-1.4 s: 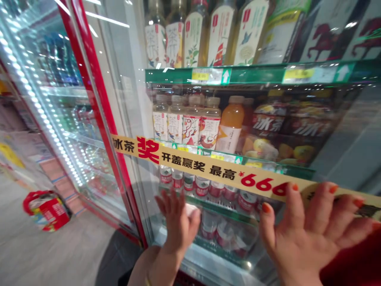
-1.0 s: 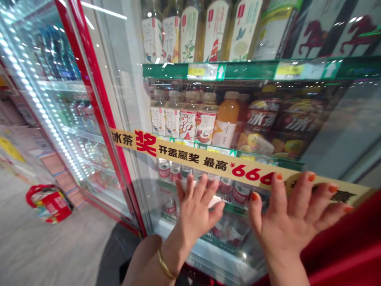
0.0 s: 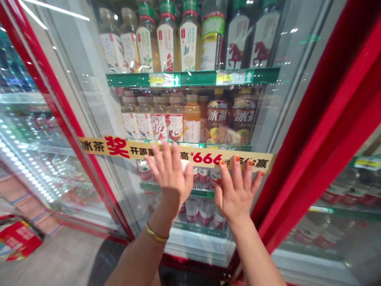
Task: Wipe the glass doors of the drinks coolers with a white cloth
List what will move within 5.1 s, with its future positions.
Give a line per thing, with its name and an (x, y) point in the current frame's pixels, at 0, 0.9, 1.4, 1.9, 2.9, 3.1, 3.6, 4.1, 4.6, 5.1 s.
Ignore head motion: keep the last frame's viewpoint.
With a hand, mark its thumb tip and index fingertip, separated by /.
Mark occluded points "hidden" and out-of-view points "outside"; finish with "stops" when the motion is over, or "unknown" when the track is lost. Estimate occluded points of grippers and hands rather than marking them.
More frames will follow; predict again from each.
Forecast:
white cloth: (191, 185) (186, 193) (151, 182) (292, 173) (229, 124) (199, 166) (212, 175) (214, 173) (228, 172) (232, 171)
left hand: (186, 166)/(170, 148) (212, 203)/(219, 189) (155, 180)/(144, 157) unknown
right hand: (217, 181)/(221, 164) (225, 190)/(233, 175) (191, 222)/(196, 195) (257, 180)/(294, 143) (195, 150)/(208, 116) (184, 181)/(183, 152) (190, 187)/(192, 162) (193, 179)/(195, 156) (200, 180)/(207, 158) (205, 178)/(213, 157)

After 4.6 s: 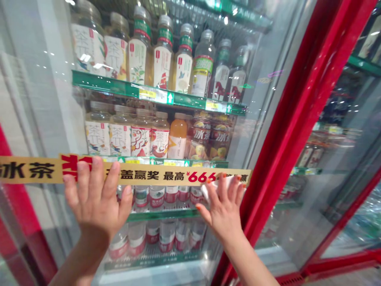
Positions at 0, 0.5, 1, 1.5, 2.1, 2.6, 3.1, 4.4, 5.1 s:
white cloth: (219, 188) (222, 186) (226, 175) (222, 170) (192, 143) (143, 146) (112, 147) (238, 151) (211, 213)
left hand: (129, 187)/(115, 167) (128, 187)/(115, 166) (130, 187)/(115, 166) (130, 185)/(115, 165) (112, 196)/(90, 179) (102, 208)/(83, 192) (100, 210)/(83, 193) (150, 192)/(145, 176) (158, 193)/(154, 173)
right hand: (189, 199)/(202, 176) (195, 196)/(207, 175) (195, 185)/(207, 163) (190, 184)/(200, 161) (162, 174)/(164, 145) (119, 188)/(106, 153) (94, 191)/(71, 152) (198, 171)/(215, 145) (184, 217)/(197, 198)

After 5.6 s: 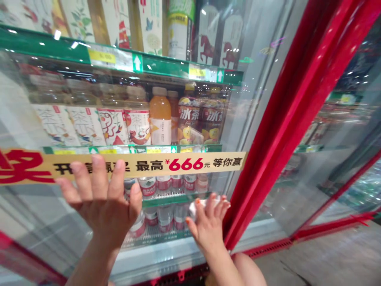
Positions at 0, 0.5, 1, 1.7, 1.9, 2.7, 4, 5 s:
white cloth: (207, 207) (209, 200) (209, 186) (139, 201) (185, 175) (56, 210) (160, 132) (214, 151)
left hand: (138, 185)/(120, 165) (138, 185)/(120, 165) (136, 183)/(120, 162) (98, 214)/(65, 206) (99, 216)/(66, 208) (91, 226)/(54, 223) (97, 233)/(57, 235) (136, 196)/(116, 183)
right hand: (184, 209)/(194, 194) (187, 205)/(198, 190) (184, 194)/(197, 177) (131, 211)/(120, 189) (167, 182)/(169, 161) (74, 207)/(21, 201) (139, 156)/(122, 120) (191, 163)/(200, 139)

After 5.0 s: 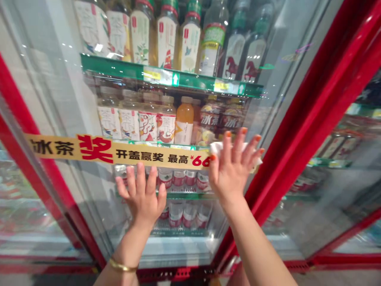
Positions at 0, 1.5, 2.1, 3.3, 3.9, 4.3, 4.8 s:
white cloth: (233, 154) (244, 157) (212, 152) (161, 165) (137, 160) (106, 137) (92, 124)
left hand: (162, 185)/(154, 170) (164, 190)/(155, 171) (162, 186)/(154, 172) (138, 196)/(126, 185) (144, 197)/(125, 167) (123, 162)/(82, 142) (129, 153)/(78, 121)
right hand: (210, 163)/(223, 143) (224, 163)/(246, 142) (191, 165)/(197, 142) (149, 171)/(138, 146) (137, 178)/(118, 145) (177, 159)/(172, 133) (173, 165)/(168, 137)

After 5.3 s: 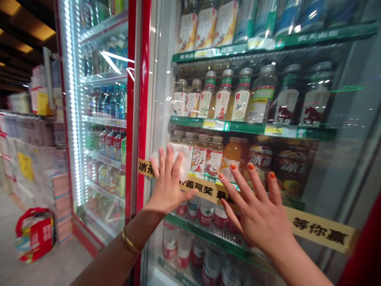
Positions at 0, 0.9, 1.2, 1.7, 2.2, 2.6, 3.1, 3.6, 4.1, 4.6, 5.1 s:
white cloth: (174, 161) (201, 140) (180, 129) (188, 119) (216, 130) (216, 155) (165, 195) (154, 219) (150, 208) (153, 197) (156, 198)
left hand: (196, 190)/(177, 155) (213, 165)/(217, 140) (206, 157)/(202, 128) (219, 153)/(210, 119) (244, 162)/(233, 131) (228, 179)/(231, 162) (189, 204)/(181, 183) (181, 225)/(171, 208) (177, 217)/(163, 200) (176, 209)/(162, 192) (177, 211)/(163, 194)
right hand: (222, 201)/(222, 176) (248, 199)/(259, 173) (265, 194)/(287, 169) (259, 202)/(287, 179) (259, 206)/(288, 185) (269, 210)/(320, 200) (267, 209)/(287, 189) (215, 227)/(218, 210) (221, 230)/(221, 212) (215, 224)/(224, 207) (216, 221)/(224, 206)

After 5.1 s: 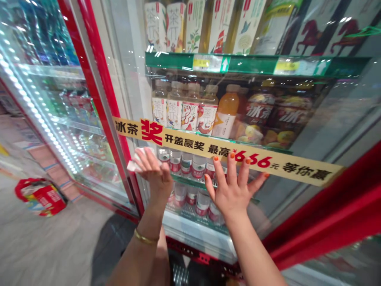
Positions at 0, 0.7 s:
white cloth: (143, 160) (192, 187)
left hand: (169, 170)/(150, 156) (208, 194)/(207, 177)
right hand: (206, 175)/(215, 160) (243, 191)/(261, 179)

